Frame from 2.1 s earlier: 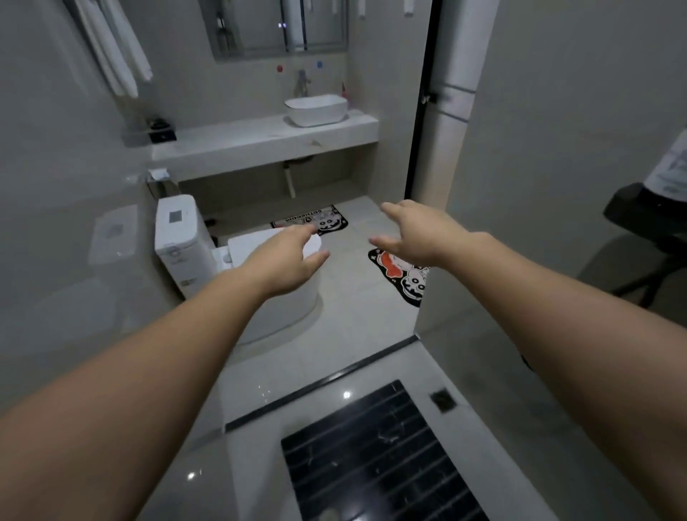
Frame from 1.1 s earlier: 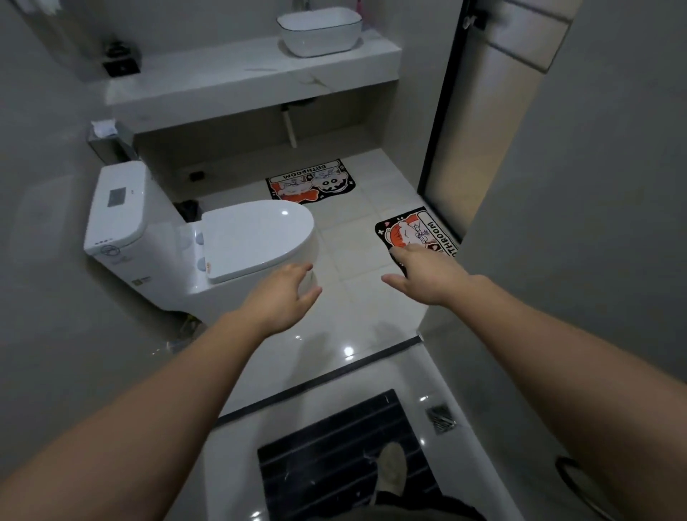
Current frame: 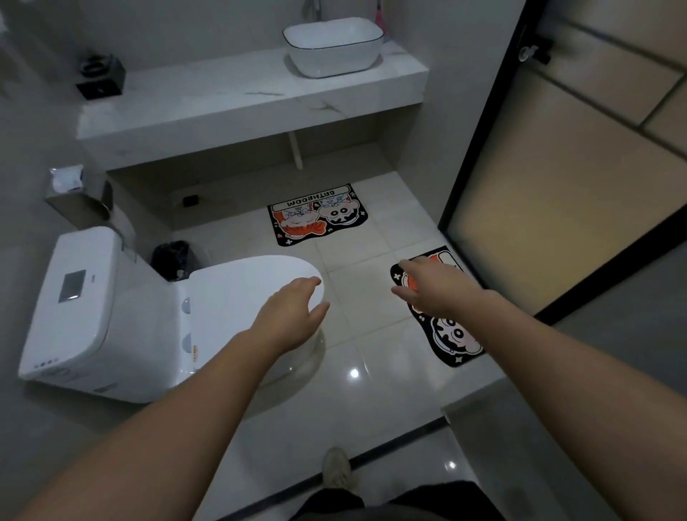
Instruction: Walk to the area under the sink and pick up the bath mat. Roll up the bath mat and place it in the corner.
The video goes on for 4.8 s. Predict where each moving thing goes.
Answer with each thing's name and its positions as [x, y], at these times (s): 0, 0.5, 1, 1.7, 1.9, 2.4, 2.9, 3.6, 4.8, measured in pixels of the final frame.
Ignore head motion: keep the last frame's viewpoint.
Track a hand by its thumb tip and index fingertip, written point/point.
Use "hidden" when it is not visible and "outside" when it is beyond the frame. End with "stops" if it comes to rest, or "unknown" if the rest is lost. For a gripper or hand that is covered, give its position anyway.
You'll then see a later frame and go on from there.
left hand: [326, 298]/[317, 273] [325, 235]/[318, 220] [342, 173]/[331, 165] [318, 121]/[312, 116] [313, 116]/[307, 112] [313, 105]/[308, 103] [302, 108]/[300, 108] [302, 157]/[301, 156] [321, 195]/[323, 188]
right hand: [392, 286]/[402, 265] [390, 222]/[396, 208] [390, 162]/[392, 157] [362, 109]/[364, 108] [356, 101]/[360, 102] [350, 93]/[353, 94] [342, 101]/[343, 107] [330, 153]/[331, 154] [352, 201]/[355, 199]

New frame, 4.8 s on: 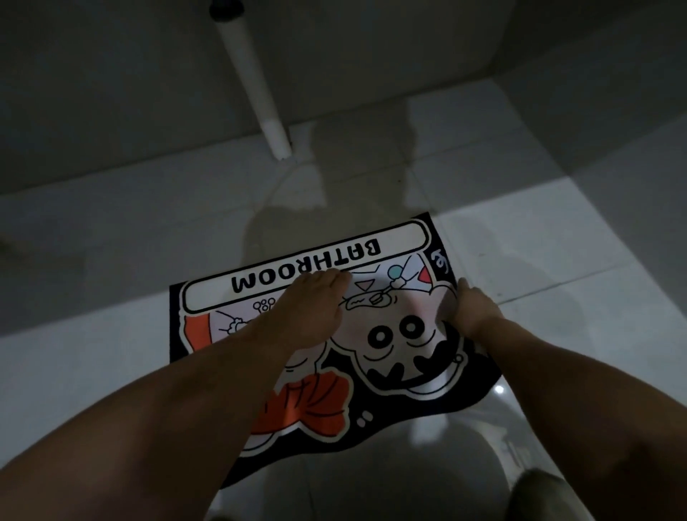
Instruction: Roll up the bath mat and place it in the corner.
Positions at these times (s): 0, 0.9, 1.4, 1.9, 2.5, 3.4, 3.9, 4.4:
cartoon bath mat: [327, 349] [356, 307] [367, 305] [405, 250] [376, 257] [376, 262] [377, 259] [378, 257]
left hand: [340, 302]/[347, 267] [358, 224]/[359, 187] [345, 184]/[387, 165] [360, 113]/[353, 112] [347, 168]/[372, 133] [370, 169]/[350, 164] [365, 171]/[363, 158] [379, 178]/[375, 128]
right hand: [451, 308]/[459, 297] [401, 193]/[353, 170] [426, 198]/[392, 170] [453, 39]/[426, 50] [499, 167]/[409, 107] [436, 170]/[397, 117] [440, 180]/[396, 156] [421, 178]/[416, 156]

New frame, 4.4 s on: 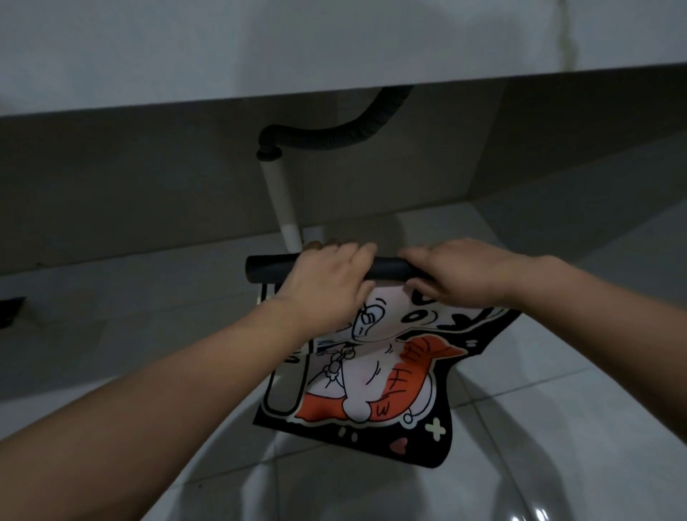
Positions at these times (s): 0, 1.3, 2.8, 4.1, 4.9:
cartoon bath mat: [370, 342] [369, 342] [380, 340] [381, 313] [370, 308]
left hand: [371, 279]/[369, 245] [360, 293]/[357, 277] [350, 306]/[361, 294] [365, 319]/[367, 290] [359, 309]/[363, 286]
right hand: [402, 281]/[399, 265] [403, 293]/[394, 282] [384, 293]/[370, 276] [401, 285]/[390, 274] [397, 293]/[383, 274]

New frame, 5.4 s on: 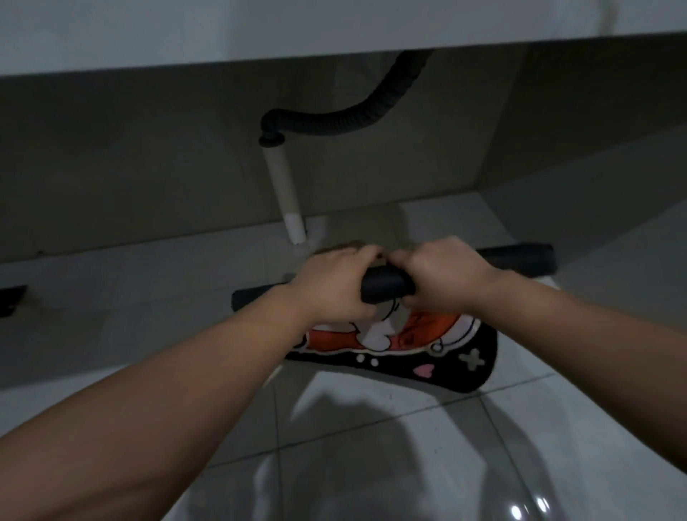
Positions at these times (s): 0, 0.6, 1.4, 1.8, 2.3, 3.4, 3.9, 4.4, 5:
cartoon bath mat: [389, 303] [388, 292] [379, 287] [375, 290] [376, 294] [384, 290] [464, 256] [471, 260] [473, 260]
left hand: [378, 308]/[381, 260] [373, 305]/[371, 266] [365, 312]/[360, 281] [348, 297]/[357, 267] [362, 307]/[363, 282] [366, 292]/[376, 271] [497, 258]/[482, 272] [574, 250]/[554, 253] [547, 262]/[526, 271]
right hand: [402, 292]/[393, 266] [397, 290]/[395, 269] [406, 289]/[389, 261] [396, 318]/[388, 285] [402, 312]/[388, 277] [454, 335]/[441, 310] [516, 292]/[515, 282] [589, 291]/[598, 256] [568, 310]/[559, 282]

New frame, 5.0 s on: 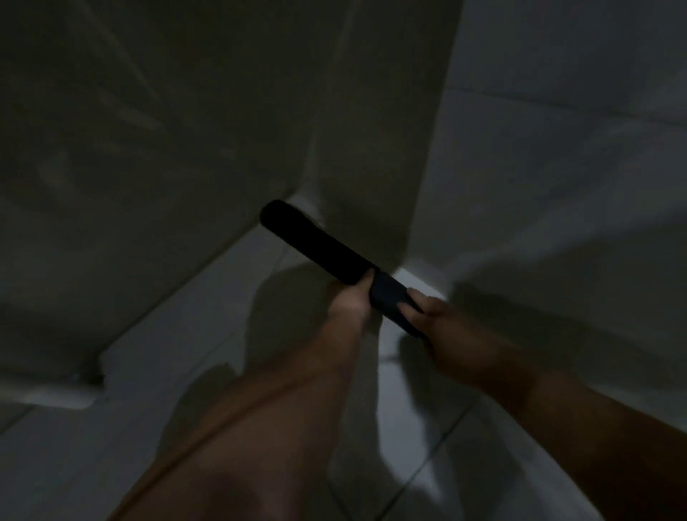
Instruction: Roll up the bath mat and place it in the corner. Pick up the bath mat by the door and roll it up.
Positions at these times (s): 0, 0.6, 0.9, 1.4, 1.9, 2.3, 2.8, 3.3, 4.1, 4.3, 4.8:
cartoon bath mat: [346, 265] [372, 254] [374, 255] [391, 260] [391, 260] [391, 260] hidden hidden hidden hidden hidden
left hand: [375, 267]/[366, 286] [411, 306]/[393, 269] [397, 342]/[406, 289] [456, 373]/[472, 328] outside unknown
right hand: [421, 332]/[394, 295] [442, 330]/[422, 298] [454, 343]/[428, 310] [528, 391]/[504, 344] unknown

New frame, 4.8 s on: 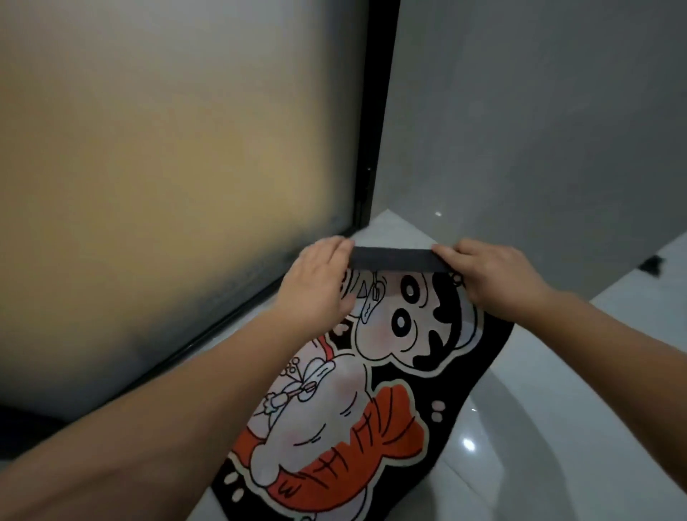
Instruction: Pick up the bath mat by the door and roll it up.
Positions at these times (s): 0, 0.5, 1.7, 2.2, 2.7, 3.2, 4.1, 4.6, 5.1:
cartoon bath mat: [354, 371] [368, 376] [355, 394] [354, 395] [354, 390] [350, 387] [349, 373] [341, 368] [343, 367]
left hand: [355, 291]/[350, 235] [340, 259]/[352, 250] [278, 275]/[305, 264] [287, 279]/[312, 259] [304, 275]/[304, 259] [301, 269]/[324, 257] [294, 266]/[314, 246] [343, 262]/[338, 244] [301, 267]/[312, 261]
right hand: [468, 280]/[440, 246] [415, 249]/[399, 208] [409, 260]/[340, 228] [414, 264]/[352, 248] [395, 274]/[351, 254] [396, 272]/[369, 254] [403, 265]/[391, 250] [374, 285]/[381, 271] [358, 289]/[347, 252]

